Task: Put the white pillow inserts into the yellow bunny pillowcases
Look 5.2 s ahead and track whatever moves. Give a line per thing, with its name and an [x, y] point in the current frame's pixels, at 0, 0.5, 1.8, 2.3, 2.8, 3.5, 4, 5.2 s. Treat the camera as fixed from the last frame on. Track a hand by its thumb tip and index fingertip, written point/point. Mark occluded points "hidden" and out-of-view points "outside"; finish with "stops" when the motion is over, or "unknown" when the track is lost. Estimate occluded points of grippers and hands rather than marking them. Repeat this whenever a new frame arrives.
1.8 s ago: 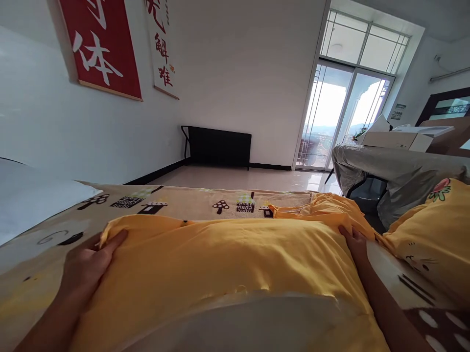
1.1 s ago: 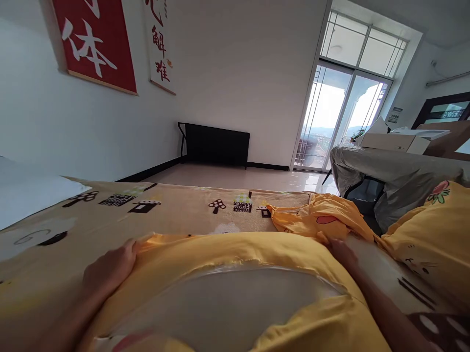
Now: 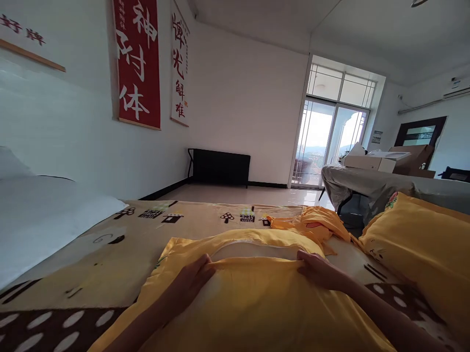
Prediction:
pillow in yellow bunny pillowcase: [250, 295] [250, 286] [249, 284] [247, 299] [254, 294] [267, 280] [258, 275] [252, 272]
left hand: [215, 265]/[208, 277] [189, 275]/[185, 280] [194, 276]/[197, 277] [239, 256]/[240, 243] [239, 269]/[243, 251] [259, 255]/[266, 248] [315, 254]/[312, 257] [312, 257]/[310, 264]
right hand: [301, 268]/[303, 269] [310, 260]/[311, 266] [303, 263]/[304, 269] [250, 263]/[247, 243] [269, 284]/[261, 258] [322, 255]/[317, 252] [321, 260]/[319, 260] [322, 262]/[321, 267]

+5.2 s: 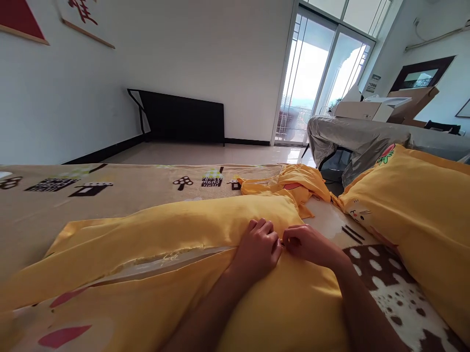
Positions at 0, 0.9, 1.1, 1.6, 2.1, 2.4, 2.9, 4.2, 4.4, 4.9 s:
left hand: [280, 241]/[277, 249] [283, 265]/[282, 270] [280, 259]/[286, 262] [282, 250]/[280, 254] [285, 251]/[283, 255] [287, 252]/[285, 255] [287, 249]/[282, 255] [265, 244]/[268, 244] [257, 248]/[264, 245] [261, 246]/[265, 248]
right hand: [292, 244]/[291, 251] [295, 246]/[295, 251] [290, 242]/[297, 244] [292, 243]/[296, 251] [293, 244]/[296, 251] [293, 246]/[295, 252] [294, 249]/[291, 252] [294, 246]/[296, 249] [293, 243]/[289, 243] [276, 246]/[277, 255]

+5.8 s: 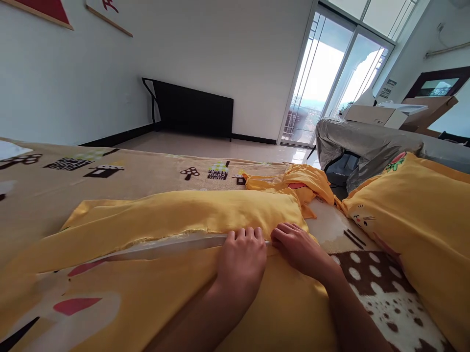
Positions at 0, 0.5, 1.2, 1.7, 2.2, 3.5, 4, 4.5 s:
pillow in yellow bunny pillowcase: [186, 274] [191, 279] [207, 295] [205, 293] [204, 295] [201, 292] stops
left hand: [252, 240]/[254, 244] [257, 241]/[257, 244] [262, 236]/[262, 240] [268, 239]/[265, 245] [270, 235]/[268, 245] [269, 239]/[272, 237] [269, 235]/[266, 239] [261, 225]/[260, 230]
right hand: [275, 241]/[277, 249] [278, 239]/[279, 247] [283, 235]/[282, 242] [284, 235]/[280, 242] [268, 239]/[266, 245] [289, 235]/[286, 242] stops

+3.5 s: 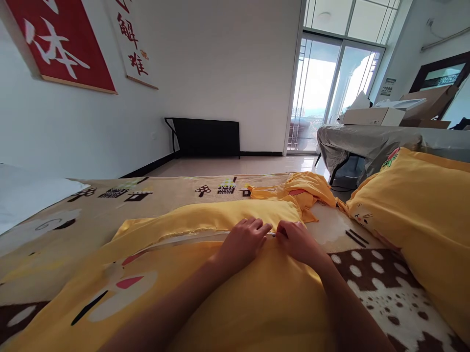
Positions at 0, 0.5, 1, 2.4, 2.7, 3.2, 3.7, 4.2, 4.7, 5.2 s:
pillow in yellow bunny pillowcase: [209, 279] [209, 278] [210, 278] [207, 280] [210, 280] [213, 282] [200, 292] [183, 300] [183, 293] [184, 296]
left hand: [263, 237]/[266, 236] [263, 234]/[262, 238] [256, 226]/[257, 230] [271, 234]/[271, 237] [261, 233]/[259, 235] [230, 233]/[227, 240] [199, 241]/[199, 248] [195, 246]/[200, 251] [194, 250]/[199, 251] [174, 250]/[174, 262]
right hand: [281, 233]/[279, 239] [281, 234]/[280, 240] [281, 234]/[280, 240] [278, 237]/[275, 242] [279, 235]/[276, 240] [279, 236]/[276, 242] [278, 236]/[274, 239] [208, 245]/[199, 250] [199, 246]/[195, 254] [193, 250]/[189, 251]

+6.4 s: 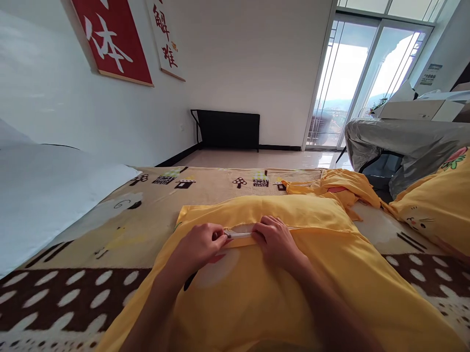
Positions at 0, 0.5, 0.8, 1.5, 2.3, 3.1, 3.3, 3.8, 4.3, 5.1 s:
left hand: [227, 235]/[218, 248] [214, 238]/[206, 250] [215, 241]/[205, 253] [213, 239]/[207, 249] [221, 243]/[213, 250] [207, 241]/[201, 248] [201, 244]/[197, 251] [196, 247]/[192, 251] [191, 248]/[188, 251] [183, 249]/[177, 253]
right hand: [253, 233]/[254, 239] [256, 228]/[255, 230] [220, 246]/[222, 245] [220, 239]/[220, 243] stops

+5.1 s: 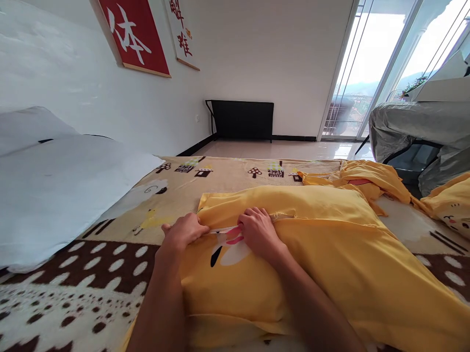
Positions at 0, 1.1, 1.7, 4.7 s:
pillow in yellow bunny pillowcase: [295, 262] [295, 263] [289, 263] [297, 281]
left hand: [205, 231]/[200, 234] [238, 225]/[235, 228] [236, 228]/[229, 229] [175, 341]/[172, 324]
right hand: [242, 225]/[240, 229] [239, 219]/[239, 223] [257, 216]/[257, 204] outside/[446, 313]

